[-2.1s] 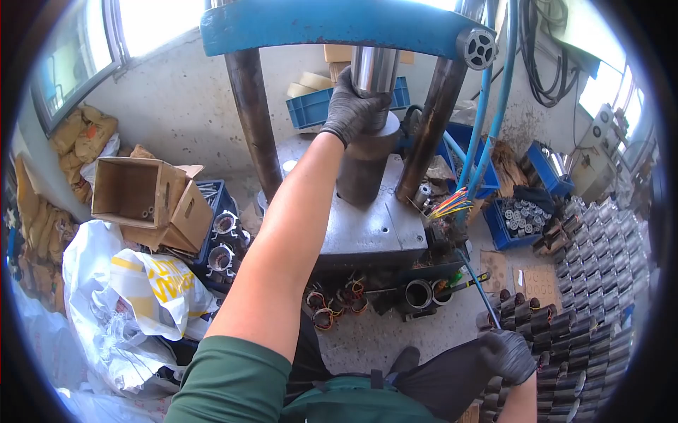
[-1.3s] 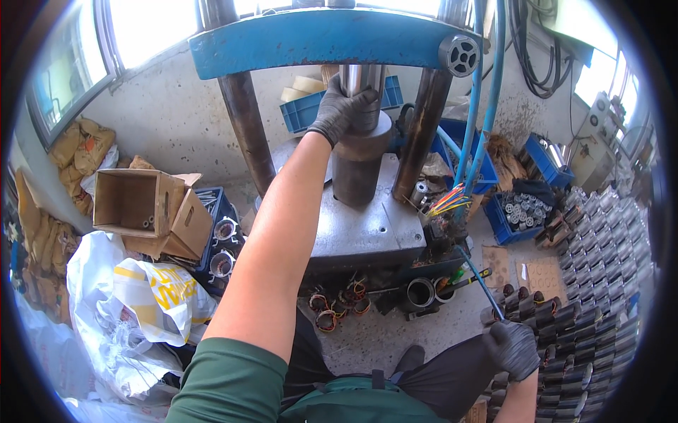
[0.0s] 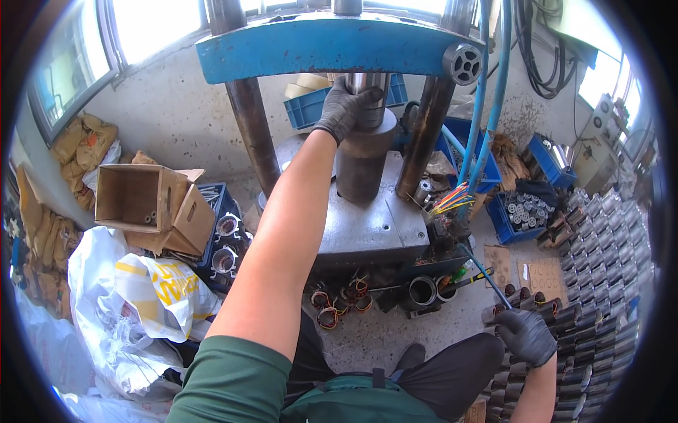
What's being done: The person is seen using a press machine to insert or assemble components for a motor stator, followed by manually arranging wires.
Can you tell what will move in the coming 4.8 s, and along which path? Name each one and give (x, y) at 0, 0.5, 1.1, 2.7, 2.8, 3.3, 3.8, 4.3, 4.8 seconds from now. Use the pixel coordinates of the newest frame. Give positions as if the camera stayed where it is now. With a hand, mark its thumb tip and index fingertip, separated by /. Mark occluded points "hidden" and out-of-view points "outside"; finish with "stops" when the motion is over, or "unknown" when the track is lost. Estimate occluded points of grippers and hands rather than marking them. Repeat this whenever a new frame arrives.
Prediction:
shiny steel motor sleeve: (366, 86) (366, 86) (367, 86) (361, 99) (358, 103) (321, 199) (318, 200) (316, 206) (313, 206)
grey cylindrical press mandrel: (368, 117) (368, 117) (368, 117) (363, 146) (361, 150) (353, 226) (352, 227) (350, 233) (344, 236)
blue press lever with ball knob: (487, 277) (487, 278) (487, 279) (503, 228) (503, 229) (490, 272) stops
left hand: (383, 93)/(357, 82) (383, 93)/(359, 83) (384, 92)/(359, 83) (379, 121)/(349, 97) (376, 129)/(344, 103) (320, 209)/(335, 193) (324, 211)/(333, 191) (317, 217)/(332, 194) (321, 210)/(320, 192)
right hand: (499, 331)/(496, 324) (500, 333)/(496, 324) (500, 333)/(497, 323) (527, 174)/(539, 161) (528, 176)/(539, 161) (478, 298)/(486, 267) (341, 254)/(361, 186) (345, 258)/(362, 191) (334, 257)/(356, 198)

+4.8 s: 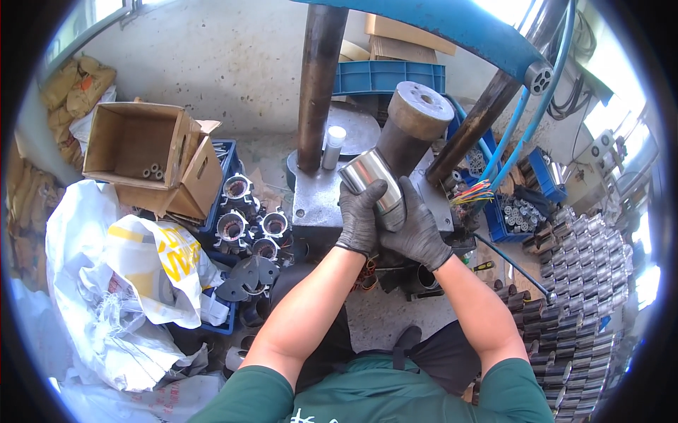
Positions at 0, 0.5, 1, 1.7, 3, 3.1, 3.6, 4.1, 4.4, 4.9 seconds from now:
shiny steel motor sleeve: (369, 179) (370, 179) (361, 169) (353, 169) (376, 176) (388, 182) (454, 268) (464, 347) (453, 350) (477, 314)
grey cylindrical press mandrel: (390, 214) (392, 217) (402, 233) (437, 96) (434, 89) stops
left hand: (386, 184)/(372, 165) (385, 184)/(371, 167) (360, 173)/(368, 164) (353, 171)/(357, 163) (383, 181)/(377, 163) (404, 197)/(385, 167) (424, 269)/(433, 253) (396, 282)/(404, 274) (389, 261)/(398, 251) (378, 280)/(383, 274)
right hand: (377, 234)/(404, 177) (380, 235)/(404, 188) (413, 250)/(397, 213) (432, 96)/(454, 90) (439, 96)/(469, 80) (439, 138)/(453, 117) (468, 276)/(461, 258) (464, 350)/(461, 351) (451, 349)/(450, 350) (474, 314)/(469, 316)

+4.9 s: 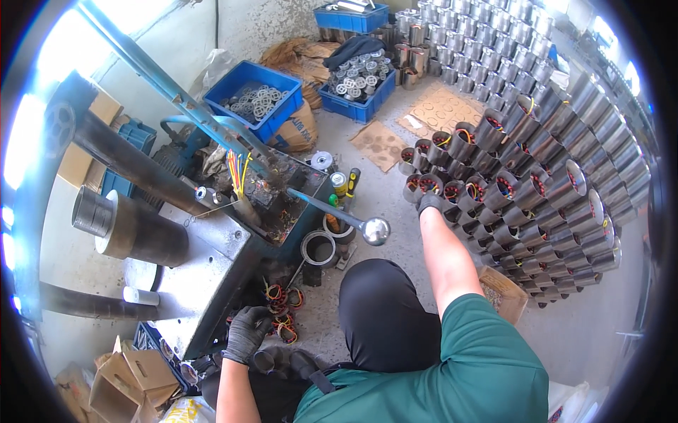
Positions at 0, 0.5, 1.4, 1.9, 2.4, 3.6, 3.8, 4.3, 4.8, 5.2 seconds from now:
wound stator with colored wires: hidden hidden hidden hidden (222, 293) (212, 290) (211, 291) (209, 291) (215, 290) (232, 279)
left hand: (268, 320)/(266, 313) (253, 308)/(247, 297) (202, 283)/(194, 273) (198, 284)/(189, 275) (215, 301)/(183, 277) (233, 303)/(184, 278) (235, 303)/(183, 278) (232, 302)/(182, 279) (238, 306)/(192, 276) (180, 300)/(184, 281)
right hand: (425, 192)/(423, 197) (401, 193)/(399, 195) (282, 304)/(273, 293) (274, 309)/(269, 293) (230, 285)/(219, 276) (224, 275)/(220, 265) (223, 274)/(220, 270) (221, 278)/(219, 272) (220, 303)/(212, 261) (227, 278)/(221, 270)

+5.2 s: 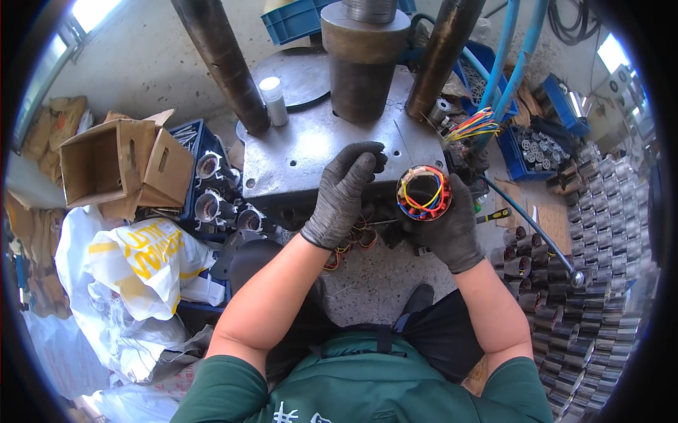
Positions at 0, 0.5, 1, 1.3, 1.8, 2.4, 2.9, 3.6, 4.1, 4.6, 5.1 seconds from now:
wound stator with colored wires: (424, 194) (409, 206) (410, 210) (413, 210) (403, 217) (406, 215) (425, 199) (418, 202) (416, 195) (398, 186) (350, 147)
left hand: (377, 159)/(380, 146) (403, 196)/(401, 173) (391, 203)/(410, 190) (394, 205)/(406, 195) (407, 210)/(409, 185) (393, 211)/(392, 188) (420, 237)/(417, 161) (411, 236)/(421, 181) (411, 237)/(416, 180) (403, 222)/(387, 151) (361, 156)/(353, 132)
right hand: (426, 189)/(418, 175) (431, 190)/(399, 186) (426, 202)/(407, 189) (426, 206)/(405, 187) (420, 225)/(403, 192) (400, 233)/(396, 193) (429, 213)/(423, 172) (419, 220)/(417, 172) (418, 213)/(414, 166) (421, 182)/(408, 158) (429, 183)/(413, 168)

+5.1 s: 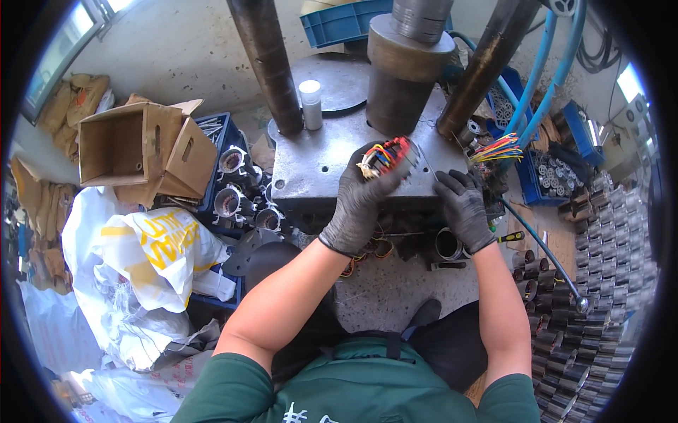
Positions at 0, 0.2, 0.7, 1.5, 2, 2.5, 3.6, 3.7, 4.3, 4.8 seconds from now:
wound stator with colored wires: (388, 161) (366, 152) (364, 152) (389, 164) (389, 165) (386, 165) (404, 174) (414, 182) (423, 193) (421, 197)
thin metal pick tool: (426, 160) (432, 174) (430, 214) (458, 200) (454, 203) (461, 210) (501, 209) (500, 210) (492, 208) (496, 202)
left hand: (401, 171)/(390, 146) (333, 140)/(382, 148) (321, 150)/(388, 150) (345, 153)/(405, 161) (345, 151)/(407, 161) (340, 153)/(404, 162) (428, 206)/(388, 145) (429, 213)/(392, 148) (431, 220)/(408, 158) (433, 232)/(413, 165)
right hand: (452, 201)/(439, 185) (442, 201)/(439, 186) (459, 211)/(448, 197) (456, 204)/(451, 192) (450, 202)/(445, 193) (474, 216)/(460, 204) (518, 216)/(500, 206) (522, 221)/(504, 207) (511, 221)/(495, 207) (515, 206)/(495, 201)

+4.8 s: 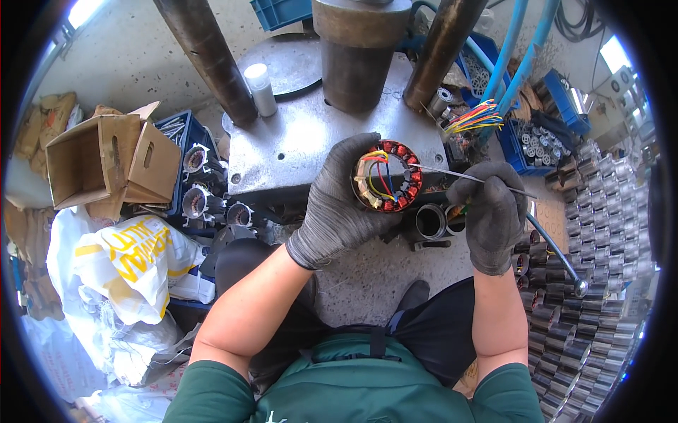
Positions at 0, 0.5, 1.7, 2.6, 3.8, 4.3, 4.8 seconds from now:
blue press lever with ball knob: (541, 233) (541, 233) (541, 233) (541, 233) (541, 233) (532, 192) (522, 163)
wound stator with colored wires: (387, 177) (394, 187) outside outside stops
shiny steel motor sleeve: hidden hidden hidden hidden hidden (245, 274) (201, 209)
left hand: (404, 216)/(373, 142) (401, 227)/(387, 149) outside outside (250, 275)/(243, 266) (252, 285)/(243, 277) (195, 235)/(187, 214)
right hand: (497, 180)/(473, 175) (506, 175)/(480, 170) (391, 164)/(395, 146) (387, 194)/(386, 176) (583, 261)/(595, 242) (603, 167)/(603, 165) (592, 144)/(599, 146)

